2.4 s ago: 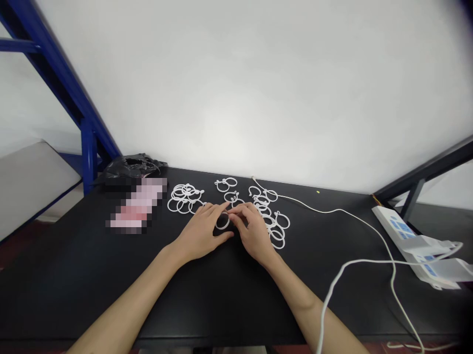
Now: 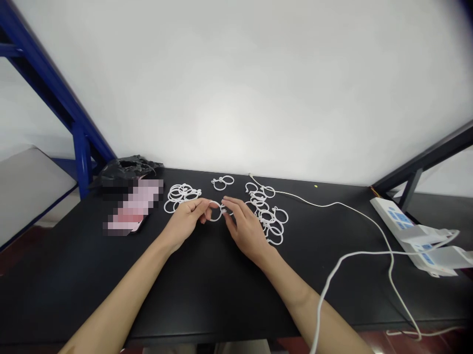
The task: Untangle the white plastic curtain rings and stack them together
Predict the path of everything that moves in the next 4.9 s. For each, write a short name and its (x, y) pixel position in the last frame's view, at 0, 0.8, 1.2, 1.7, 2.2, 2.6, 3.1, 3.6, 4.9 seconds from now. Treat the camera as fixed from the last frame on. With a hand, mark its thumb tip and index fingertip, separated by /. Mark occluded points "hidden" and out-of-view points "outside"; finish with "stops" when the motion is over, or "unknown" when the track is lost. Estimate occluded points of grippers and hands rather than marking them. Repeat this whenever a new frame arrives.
white plastic curtain ring: (234, 202) (234, 202) (234, 202) (227, 213) (230, 212) (221, 212) (218, 214) (218, 216) hidden
left hand: (211, 199)/(217, 209) (222, 220)/(223, 202) (217, 211)/(214, 198) (189, 198)/(185, 182) (214, 208)/(216, 197) (223, 214)/(227, 207) (224, 217)/(225, 206) (224, 221)/(225, 208) (216, 244)/(218, 238)
right hand: (227, 213)/(219, 201) (230, 211)/(220, 209) (226, 212)/(222, 201) (222, 220)/(227, 218) (224, 215)/(227, 210) (218, 223)/(220, 199) (228, 210)/(222, 206) (229, 210)/(222, 211) (222, 260)/(223, 254)

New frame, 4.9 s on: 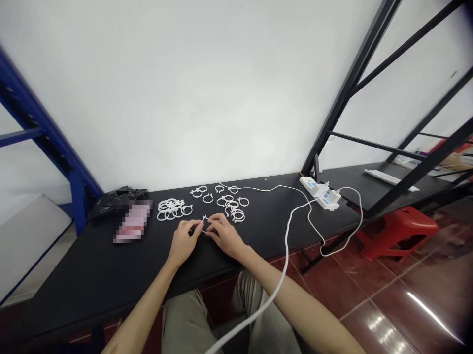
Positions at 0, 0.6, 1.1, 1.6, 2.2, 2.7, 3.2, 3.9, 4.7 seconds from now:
white plastic curtain ring: (205, 225) (207, 241) (213, 235) (211, 234) (174, 219) hidden hidden hidden (173, 223)
tangled pair of white curtain rings: (199, 191) (199, 191) (199, 191) (199, 191) (199, 191) (198, 189) (205, 199) (215, 200) hidden
left hand: (201, 224)/(202, 224) (206, 232)/(211, 233) (215, 238)/(215, 229) (211, 239)/(214, 227) (177, 221)/(169, 209) (181, 218)/(175, 210) (180, 218)/(178, 215) (179, 219)/(178, 217) (205, 226)/(204, 217)
right hand: (208, 234)/(207, 230) (213, 233)/(210, 235) (220, 230)/(218, 232) (218, 231)/(216, 232) (219, 227)/(216, 230) (195, 197)/(195, 193) (203, 201)/(205, 202) (215, 204)/(212, 208) (211, 235)/(202, 236)

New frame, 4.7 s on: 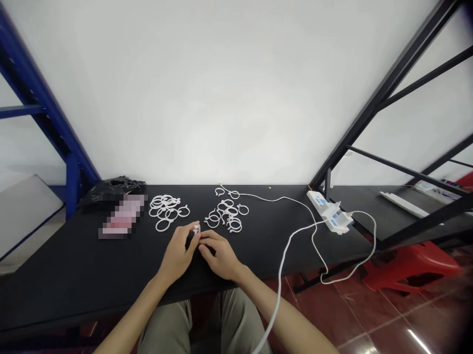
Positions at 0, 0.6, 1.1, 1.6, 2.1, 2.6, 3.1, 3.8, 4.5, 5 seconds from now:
white plastic curtain ring: (197, 230) (207, 241) (206, 244) (205, 244) (180, 234) (156, 224) stops
white plastic curtain ring: (212, 220) (212, 220) (212, 220) (212, 220) (212, 220) (213, 221) (209, 221) (196, 237) hidden hidden
white plastic curtain ring: hidden hidden hidden hidden hidden hidden hidden hidden (231, 218) (212, 225)
left hand: (199, 233)/(199, 223) (207, 243)/(209, 233) (211, 248)/(211, 236) (210, 246)/(212, 236) (166, 218)/(162, 209) (160, 240)/(157, 232) (159, 241)/(158, 236) (197, 244)/(199, 231) (161, 213)/(156, 204) (201, 234)/(199, 216)
right hand: (202, 246)/(193, 245) (207, 241)/(206, 235) (213, 236)/(212, 243) (211, 237)/(210, 240) (210, 236)/(208, 242) (209, 230)/(206, 224) (204, 223)/(202, 221) (199, 229)/(196, 235) (229, 213)/(228, 212) (210, 224)/(206, 220)

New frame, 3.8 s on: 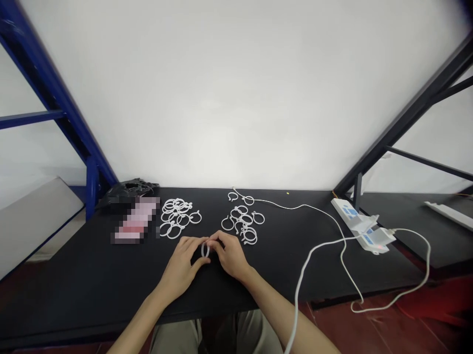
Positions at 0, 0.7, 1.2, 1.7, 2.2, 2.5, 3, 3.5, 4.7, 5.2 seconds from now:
white plastic curtain ring: hidden (243, 226) (223, 236) (217, 246) hidden hidden hidden hidden hidden hidden
white plastic curtain ring: hidden hidden hidden hidden hidden hidden (251, 235) (255, 239) (215, 233) (217, 243)
left hand: (206, 255)/(208, 240) (171, 218)/(165, 207) (210, 244)/(209, 224) (218, 250)/(221, 240) (197, 219)/(194, 209) (196, 228)/(196, 217) (203, 250)/(206, 244) (197, 225)/(198, 220) (215, 239)/(215, 225) (220, 244)/(221, 233)
right hand: (208, 240)/(205, 246) (241, 221)/(240, 219) (221, 235)/(216, 229) (217, 239)/(215, 243) (225, 230)/(221, 231) (224, 231)/(219, 233) (248, 235)/(252, 225) (251, 235)/(253, 235) (217, 245)/(218, 223) (223, 241)/(220, 237)

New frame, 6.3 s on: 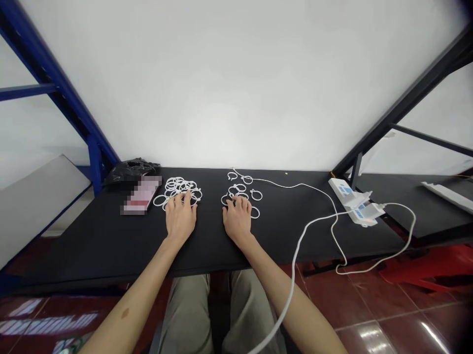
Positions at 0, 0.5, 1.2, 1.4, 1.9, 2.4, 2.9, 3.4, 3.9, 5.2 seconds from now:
white plastic curtain ring: (227, 200) (214, 208) (214, 216) (215, 217) (203, 203) hidden hidden hidden hidden hidden
white plastic curtain ring: hidden hidden hidden hidden hidden hidden (241, 202) (230, 206) (212, 209) hidden
left hand: (193, 203)/(190, 191) (213, 215)/(212, 205) (213, 219)/(215, 215) (216, 222)/(216, 211) (205, 208)/(202, 194) (194, 204)/(188, 193) (192, 204)/(190, 197) (202, 205)/(201, 200) (214, 214)/(215, 200) (174, 194)/(165, 185)
right hand: (225, 208)/(224, 203) (217, 213)/(213, 213) (220, 212)/(217, 208) (221, 212)/(218, 213) (226, 207)/(224, 204) (228, 209)/(224, 210) (238, 210)/(239, 203) (231, 212)/(229, 211) (220, 210)/(213, 206) (222, 207)/(223, 209)

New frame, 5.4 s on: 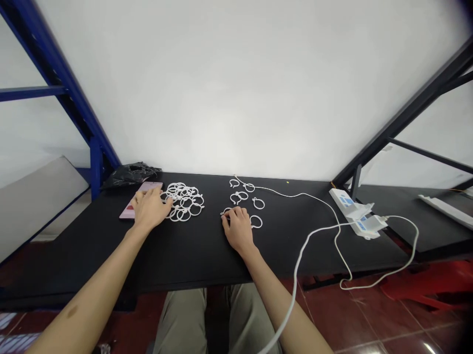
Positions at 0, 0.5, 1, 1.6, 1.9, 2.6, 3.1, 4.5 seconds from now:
white plastic curtain ring: (228, 212) (221, 211) (213, 220) (215, 227) (213, 227) (213, 221) hidden hidden
left hand: (170, 196)/(162, 186) (207, 224)/(209, 210) (213, 226)/(213, 209) (217, 231)/(218, 209) (216, 232)/(219, 213) (216, 226)/(214, 212) (189, 200)/(182, 192) (191, 231)/(197, 225)
right hand: (224, 216)/(224, 217) (223, 216)/(220, 215) (220, 221)/(217, 220) (220, 222)/(218, 214) (218, 223)/(215, 222) (223, 217)/(220, 217) (224, 216)/(221, 218) (248, 225)/(248, 220)

